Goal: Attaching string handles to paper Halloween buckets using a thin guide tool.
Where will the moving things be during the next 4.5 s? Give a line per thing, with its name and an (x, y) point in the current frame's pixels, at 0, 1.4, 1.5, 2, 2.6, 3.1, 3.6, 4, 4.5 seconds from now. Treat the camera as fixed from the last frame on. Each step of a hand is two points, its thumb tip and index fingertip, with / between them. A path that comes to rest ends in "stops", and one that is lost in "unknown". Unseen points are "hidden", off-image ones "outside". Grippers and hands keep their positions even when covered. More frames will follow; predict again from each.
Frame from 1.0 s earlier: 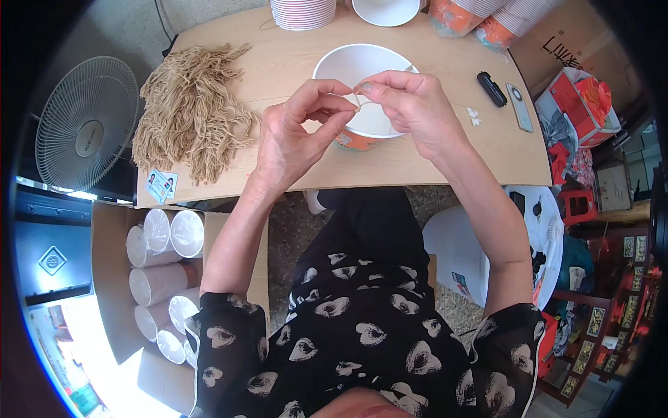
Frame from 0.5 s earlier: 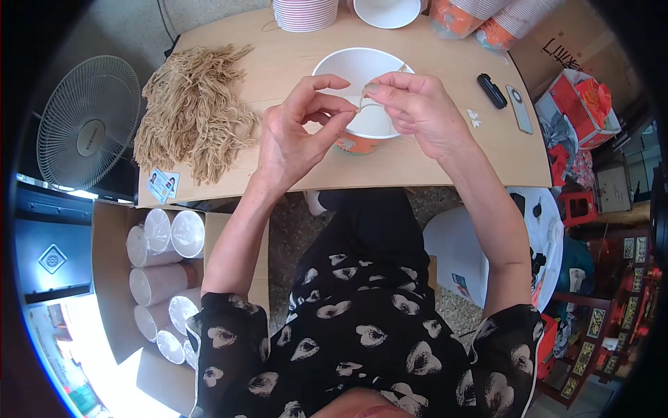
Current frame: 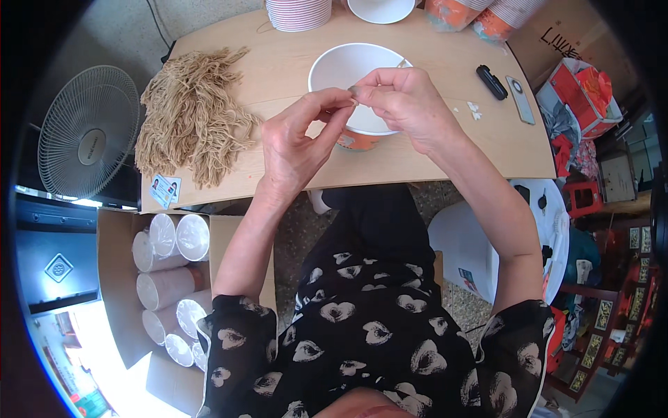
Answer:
tan twine string: (356, 101) (347, 113) (346, 113) (344, 91) (343, 106) (349, 104) stops
left hand: (348, 112)/(346, 96) (336, 118)/(333, 108) (334, 118)/(332, 107) (328, 105)/(325, 99) (330, 107)/(328, 94) (335, 111)/(334, 101) (339, 108)/(336, 105) (338, 112)/(338, 106) (340, 116)/(344, 108)
right hand: (353, 90)/(351, 96) (342, 99)/(341, 109) (342, 101)/(341, 109) (356, 71)/(347, 73) (343, 119)/(351, 115) (348, 117)/(355, 115) (348, 116)/(354, 112) (353, 112)/(356, 110) (359, 113)/(357, 109)

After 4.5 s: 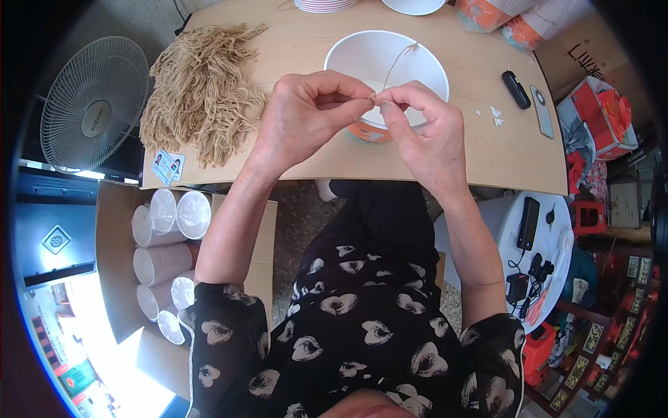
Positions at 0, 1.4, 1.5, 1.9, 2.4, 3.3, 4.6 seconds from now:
right hand: (384, 104)/(382, 100) (382, 100)/(384, 100) (385, 98)/(387, 98) (381, 103)/(380, 97) (379, 111)/(378, 100) (388, 101)/(385, 99) (411, 99)/(415, 92)

